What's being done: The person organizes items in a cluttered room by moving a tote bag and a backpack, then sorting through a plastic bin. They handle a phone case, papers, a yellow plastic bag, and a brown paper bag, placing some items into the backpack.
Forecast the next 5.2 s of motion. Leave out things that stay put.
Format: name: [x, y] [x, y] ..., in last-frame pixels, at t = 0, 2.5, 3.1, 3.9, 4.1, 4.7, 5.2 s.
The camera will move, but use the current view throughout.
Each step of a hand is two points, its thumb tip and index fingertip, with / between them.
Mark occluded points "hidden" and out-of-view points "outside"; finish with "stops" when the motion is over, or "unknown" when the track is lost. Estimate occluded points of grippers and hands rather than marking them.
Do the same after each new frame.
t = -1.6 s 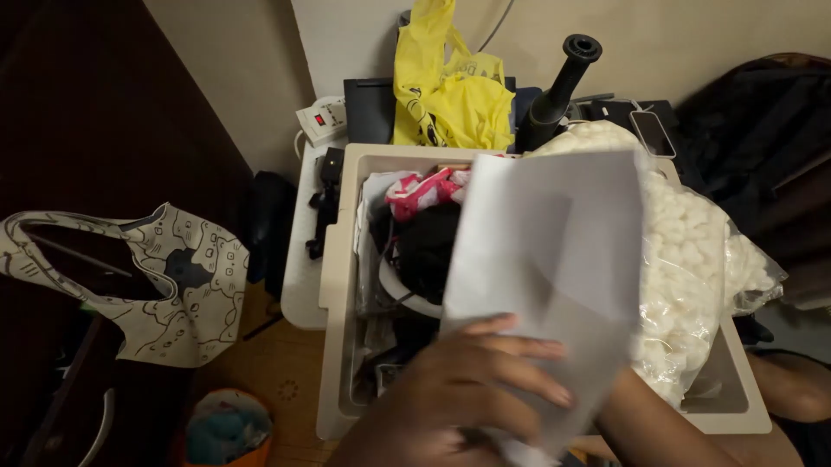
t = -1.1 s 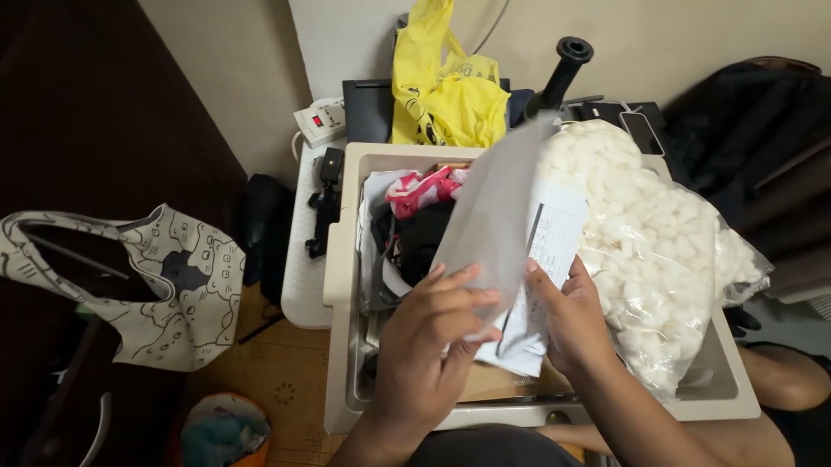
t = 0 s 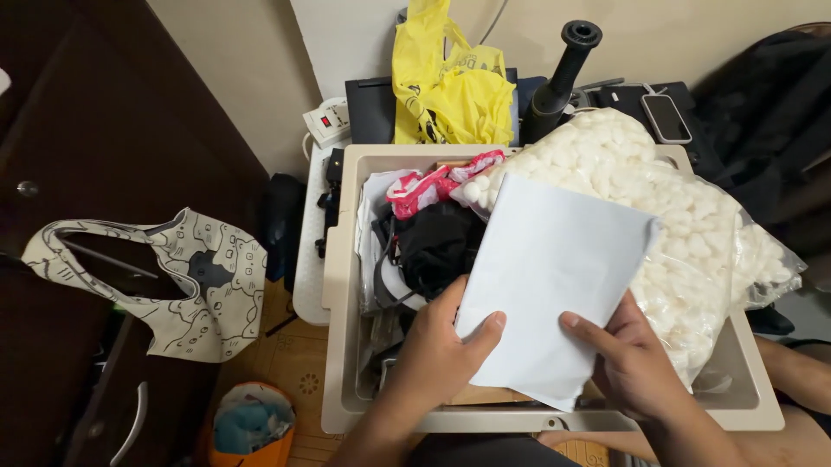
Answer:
stack of white papers: [552, 288] [489, 275] outside outside outside outside outside
yellow plastic bag: [448, 91] hidden outside outside outside outside outside
right hand: [571, 318]/[583, 273] [509, 322]/[504, 258] outside outside outside outside outside

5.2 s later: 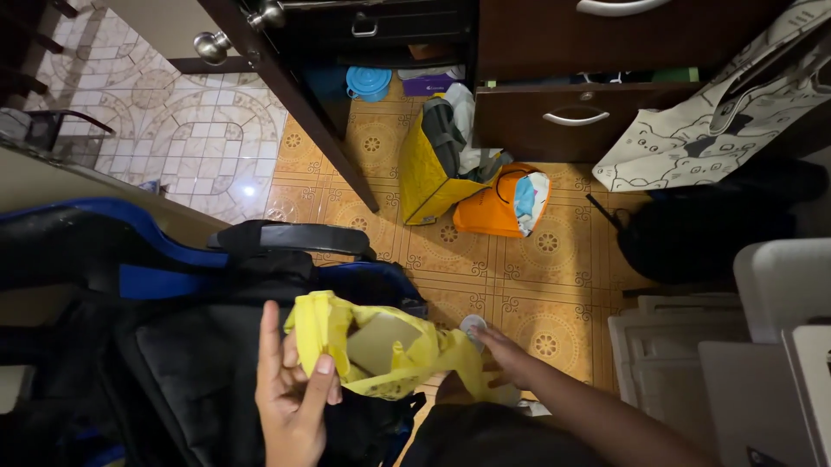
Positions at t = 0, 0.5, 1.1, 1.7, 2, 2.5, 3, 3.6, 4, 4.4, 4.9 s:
yellow plastic bag: [387, 348] [458, 312] [643, 345] [670, 394] [676, 387] [684, 390] [688, 371] [718, 403] [761, 464] [820, 466] outside
clear phone case: hidden hidden outside outside outside outside [680, 370] [701, 372] hidden hidden hidden
left hand: [327, 359]/[271, 310] [381, 336]/[340, 283] [598, 289]/[600, 230] [621, 333]/[633, 283] [623, 338]/[630, 290] [646, 341]/[653, 292] [666, 336]/[673, 279] [707, 341]/[722, 296] [768, 405]/[785, 367] outside outside
right hand: [474, 331]/[477, 330] [552, 311]/[544, 308] outside/[696, 445] outside outside outside [719, 405]/[720, 380] outside outside outside outside

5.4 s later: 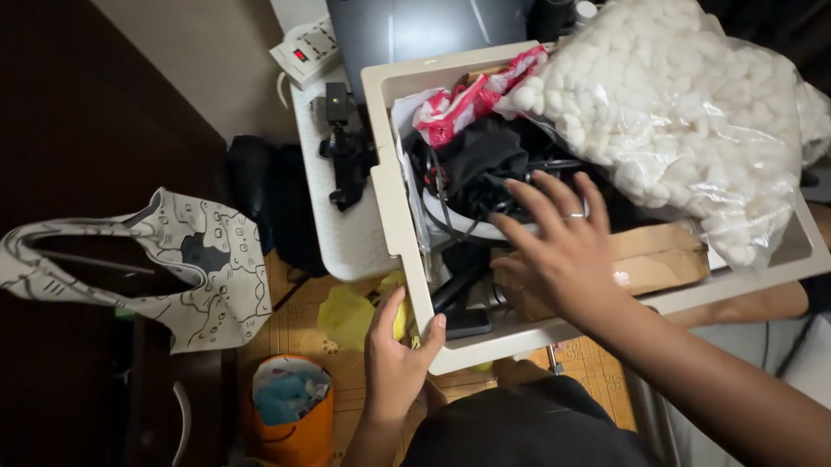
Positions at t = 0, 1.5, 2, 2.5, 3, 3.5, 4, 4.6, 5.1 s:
yellow plastic bag: [357, 315] [387, 315] [404, 314] [401, 317] [396, 326] [370, 336] [367, 346] [358, 357] [361, 354]
ring light with black cables: [487, 192] [522, 129] [513, 127] [507, 151] [502, 180] stops
instruction manual in plastic sleeve: [415, 195] [415, 195] [415, 195] [415, 195] [425, 221] [455, 208] [506, 179] [512, 188] [463, 288]
left hand: [440, 320]/[414, 287] [447, 326]/[427, 292] [454, 320]/[422, 281] [455, 314]/[424, 278] [444, 312]/[414, 278] [440, 313]/[407, 280] [425, 314]/[398, 287] [408, 316]/[417, 295] [426, 295]/[416, 278]
right hand: [505, 259]/[503, 216] [597, 94]/[618, 73] [581, 117]/[598, 104] [577, 167]/[557, 151] [447, 275]/[459, 228] [501, 205]/[484, 205] [621, 164]/[580, 146] [597, 187]/[567, 174] [586, 330]/[526, 311]

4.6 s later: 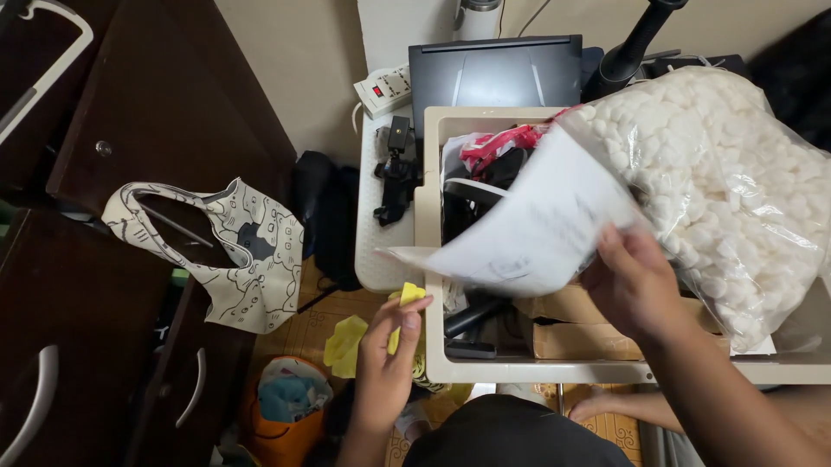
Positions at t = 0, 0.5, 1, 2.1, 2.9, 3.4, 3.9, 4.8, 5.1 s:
yellow plastic bag: [364, 342] [366, 342] [386, 329] [362, 364] [388, 435] [446, 447] outside outside outside
clear phone case: hidden hidden hidden [360, 354] [391, 417] [451, 427] [441, 466] [380, 460] [349, 466]
instruction manual in plastic sleeve: [532, 227] [470, 309] [460, 257] [456, 285] stops
left hand: [414, 315]/[426, 301] [434, 301]/[428, 288] [459, 308]/[439, 280] [328, 373]/[322, 330] [331, 459]/[335, 413] outside/[375, 434] outside outside outside
right hand: [604, 234]/[580, 219] [576, 365]/[522, 335] [483, 348]/[461, 272] [435, 446]/[423, 434] [469, 416]/[467, 410] [537, 399]/[529, 393] [497, 423]/[501, 416] outside/[466, 455] outside

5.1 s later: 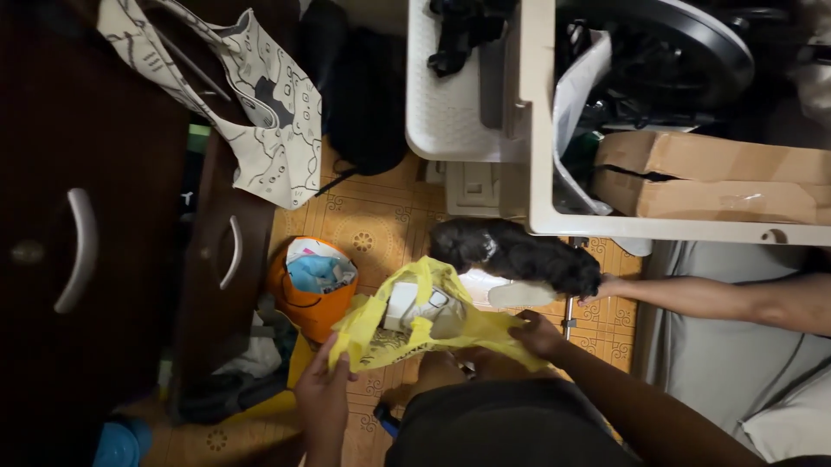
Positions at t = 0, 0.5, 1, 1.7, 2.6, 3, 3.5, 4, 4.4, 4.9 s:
yellow plastic bag: [422, 318] [414, 313] [392, 311] [355, 310] outside outside outside outside outside hidden
clear phone case: [435, 309] [423, 300] [395, 300] [358, 299] hidden hidden hidden hidden hidden hidden
left hand: [347, 355]/[335, 335] [344, 349]/[339, 328] [319, 356]/[310, 333] [283, 375]/[262, 351] outside outside outside outside outside [468, 383]/[478, 295]
right hand: [508, 331]/[514, 320] [500, 329]/[508, 311] [488, 313]/[492, 294] [462, 292]/[454, 277] [314, 448]/[278, 462] outside outside outside outside outside/[688, 164]

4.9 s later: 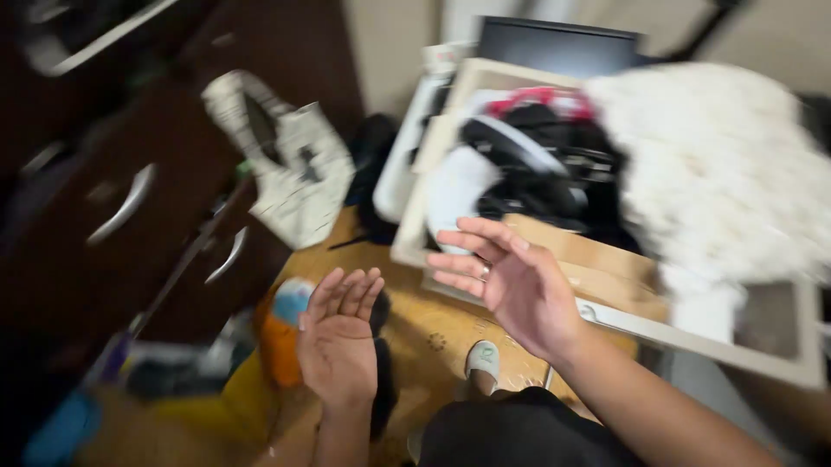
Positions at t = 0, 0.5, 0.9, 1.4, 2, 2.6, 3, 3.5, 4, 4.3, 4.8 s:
clear bag of cotton balls: [714, 169] outside outside [775, 118] [653, 85] [667, 74] [662, 70] [663, 68] [674, 96] [684, 147] [684, 168]
crumpled brown paper bag: hidden hidden hidden hidden [743, 174] [700, 174] [753, 172] [799, 173] outside outside [827, 174]
left hand: [302, 317]/[340, 274] [675, 271]/[688, 262] [820, 214]/outside [677, 120]/[698, 105] [583, 112]/[583, 106] [612, 101]/[610, 94] [608, 100]/[606, 94] [612, 88]/[606, 95] [637, 112]/[635, 98] [644, 205]/[673, 179] [702, 266]/[662, 230]
right hand: [522, 238]/[462, 224] [799, 358]/outside outside outside [741, 238]/[775, 173] [702, 200]/[716, 161] [753, 206]/[785, 169] [819, 211]/outside outside outside outside

